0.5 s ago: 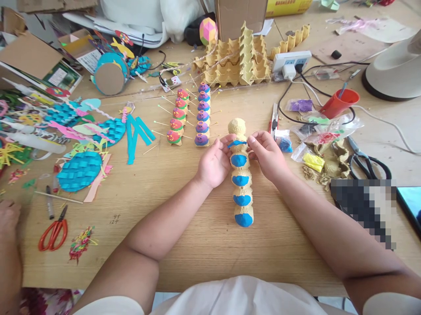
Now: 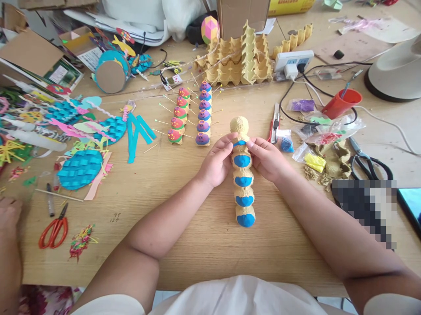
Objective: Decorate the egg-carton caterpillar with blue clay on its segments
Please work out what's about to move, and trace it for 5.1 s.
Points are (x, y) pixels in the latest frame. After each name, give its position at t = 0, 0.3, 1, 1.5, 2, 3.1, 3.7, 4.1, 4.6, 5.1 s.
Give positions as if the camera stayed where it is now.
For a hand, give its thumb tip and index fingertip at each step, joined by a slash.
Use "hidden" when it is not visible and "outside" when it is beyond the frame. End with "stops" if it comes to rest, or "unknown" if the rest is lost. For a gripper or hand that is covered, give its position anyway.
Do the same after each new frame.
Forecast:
left hand: (234, 140)/(233, 135) (236, 141)/(230, 136) (231, 137)/(226, 142) (239, 137)/(241, 146) (237, 137)/(240, 146) (240, 140)/(239, 149) (236, 137)/(241, 146) (241, 141)/(240, 148) (236, 138)/(240, 147) (243, 143)/(241, 150)
right hand: (246, 140)/(248, 147) (247, 141)/(250, 147) (250, 139)/(249, 147) (249, 138)/(252, 148) (248, 142)/(250, 150) (246, 145)/(252, 151) (250, 143)/(251, 150) (248, 144)/(250, 150) (246, 143)/(248, 150) (238, 148)/(248, 152)

